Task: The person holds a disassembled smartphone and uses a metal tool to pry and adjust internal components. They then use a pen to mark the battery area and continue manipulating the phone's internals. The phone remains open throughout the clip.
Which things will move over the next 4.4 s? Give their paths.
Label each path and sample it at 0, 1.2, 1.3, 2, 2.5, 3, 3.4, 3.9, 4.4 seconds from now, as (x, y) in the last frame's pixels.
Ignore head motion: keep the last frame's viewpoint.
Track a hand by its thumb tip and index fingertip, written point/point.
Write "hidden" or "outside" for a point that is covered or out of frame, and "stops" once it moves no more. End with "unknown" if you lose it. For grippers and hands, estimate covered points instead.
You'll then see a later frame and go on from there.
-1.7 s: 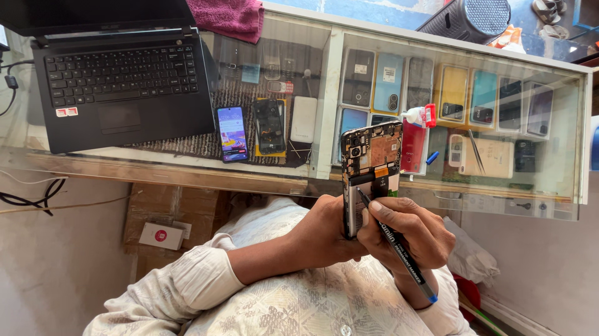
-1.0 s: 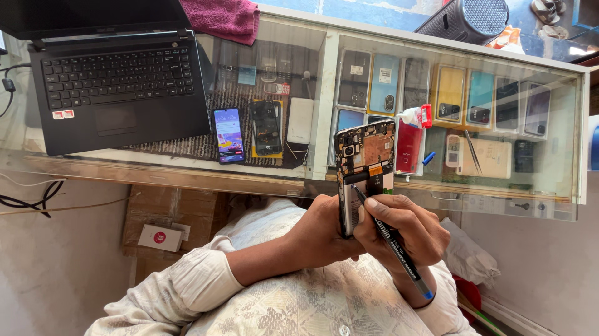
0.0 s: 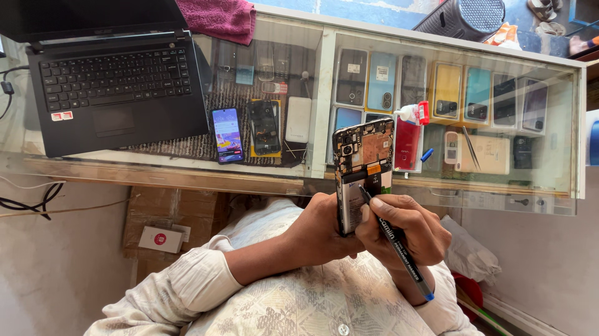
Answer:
black marker pen: (397, 244) (391, 249) (391, 249) (389, 246) (391, 245) (404, 250) (399, 245) (396, 245) (433, 263)
right hand: (362, 203)/(378, 202) (360, 207)/(373, 208) (361, 207)/(373, 208) (361, 205)/(372, 205) (363, 202)/(375, 204) (374, 209)/(387, 208) (375, 208)/(380, 199) (373, 206)/(381, 197) (417, 253)/(403, 214)

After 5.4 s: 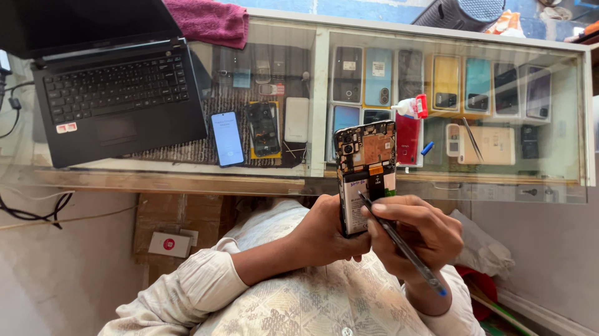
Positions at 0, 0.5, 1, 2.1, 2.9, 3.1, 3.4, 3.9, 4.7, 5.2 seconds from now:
right hand: (376, 215)/(387, 204) (369, 210)/(378, 207) (363, 206)/(372, 202) (367, 207)/(376, 204) (372, 209)/(381, 206) (369, 210)/(378, 206) (369, 209)/(377, 205) (370, 206)/(378, 203) (376, 211)/(382, 209) (378, 208)/(386, 208)

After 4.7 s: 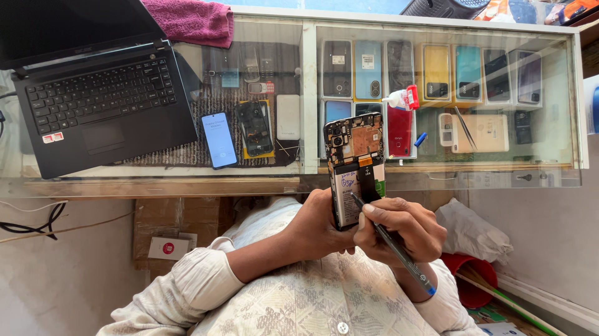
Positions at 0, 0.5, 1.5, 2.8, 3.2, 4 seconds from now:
opened smartphone with exposed battery: (356, 169) (353, 168) (350, 172) (340, 174) (348, 180) (350, 197)
black marker pen: (393, 244) (398, 238) (398, 242) (424, 244) (413, 224) (437, 250)
left hand: (372, 226)/(365, 216) (369, 226)/(362, 216) (367, 232)/(360, 222) (363, 232)/(358, 224) (367, 240)/(366, 230) (360, 259)/(363, 243)
right hand: (368, 207)/(374, 205) (370, 203)/(378, 203) (370, 207)/(378, 205) (396, 270)/(400, 259) (370, 200)/(386, 198) (417, 245)/(416, 225)

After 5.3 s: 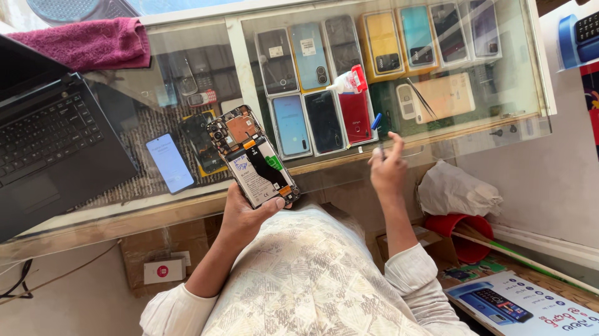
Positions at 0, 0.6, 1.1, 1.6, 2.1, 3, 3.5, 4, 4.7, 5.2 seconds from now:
opened smartphone with exposed battery: (253, 161) (274, 156) (276, 158) (282, 159) (289, 160) (288, 162) (289, 163) (292, 163) (264, 175) (227, 200)
black marker pen: (382, 152) (402, 104) (391, 108) (393, 108) (394, 108) (395, 105) (396, 108) stops
left hand: (283, 201)/(282, 185) (306, 195)/(303, 182) (311, 194)/(308, 181) (316, 196)/(313, 182) (322, 199)/(319, 186) (322, 201)/(319, 183) (323, 202)/(320, 185) (322, 205)/(318, 192) (285, 219)/(285, 208) (217, 187)/(221, 176)
right hand: (375, 131)/(389, 111) (391, 92)/(377, 86) (350, 132)/(362, 86) (344, 136)/(362, 105) (347, 132)/(371, 103) (359, 142)/(383, 66) (360, 135)/(396, 59) (362, 147)/(354, 137) (290, 200)/(290, 192) (260, 222)/(262, 209)

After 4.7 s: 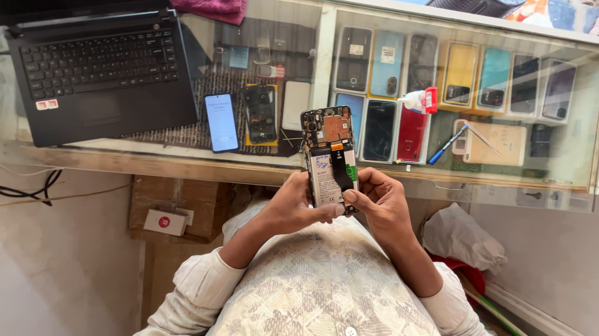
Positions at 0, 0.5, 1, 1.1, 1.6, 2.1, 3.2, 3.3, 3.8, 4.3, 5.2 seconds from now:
opened smartphone with exposed battery: (330, 161) (288, 174) (278, 172) (278, 172) (292, 180) (281, 202) (149, 229) (145, 230) (146, 225) (156, 220) (164, 217)
intact touchscreen smartphone: (222, 122) (222, 122) (222, 122) (222, 122) (222, 122) (222, 122) (217, 118) (217, 116) (194, 135) stops
left hand: (341, 209)/(339, 199) (289, 158)/(293, 149) (278, 156)/(285, 145) (277, 157)/(284, 145) (293, 165)/(299, 155) (279, 185)/(278, 173) (145, 214)/(149, 203) (142, 215)/(145, 205) (144, 210)/(147, 198) (155, 201)/(160, 190) (163, 195)/(169, 185)
right hand: (348, 193)/(347, 185) (312, 204)/(314, 193) (303, 208)/(303, 196) (302, 209)/(299, 200) (314, 215)/(309, 211) (314, 222)/(304, 224) (181, 121)/(211, 84) (184, 120)/(212, 85) (163, 137)/(198, 97) (203, 125)/(238, 91) (210, 128)/(246, 99)

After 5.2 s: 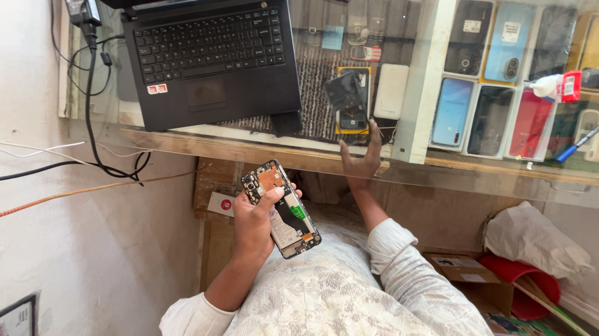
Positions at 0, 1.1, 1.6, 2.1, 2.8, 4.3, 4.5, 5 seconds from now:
opened smartphone with exposed battery: (281, 209) (337, 191) (341, 193) (311, 195) (265, 210) (269, 211) (266, 213) (272, 212)
black phone mid-frame: (350, 105) (465, 143) (470, 112) stops
left hand: (282, 187)/(284, 176) (338, 170)/(341, 158) (339, 173)/(337, 158) (306, 175)/(305, 161) (261, 191)/(260, 178) (266, 192)/(265, 181) (262, 194)/(262, 182) (271, 194)/(272, 182)
right hand: (330, 116)/(380, 84) (461, 168)/(534, 146) (468, 140)/(508, 124) (361, 145)/(360, 124) (354, 104)/(358, 98) (333, 107)/(374, 92) (330, 111)/(374, 92) (339, 127)/(376, 105)

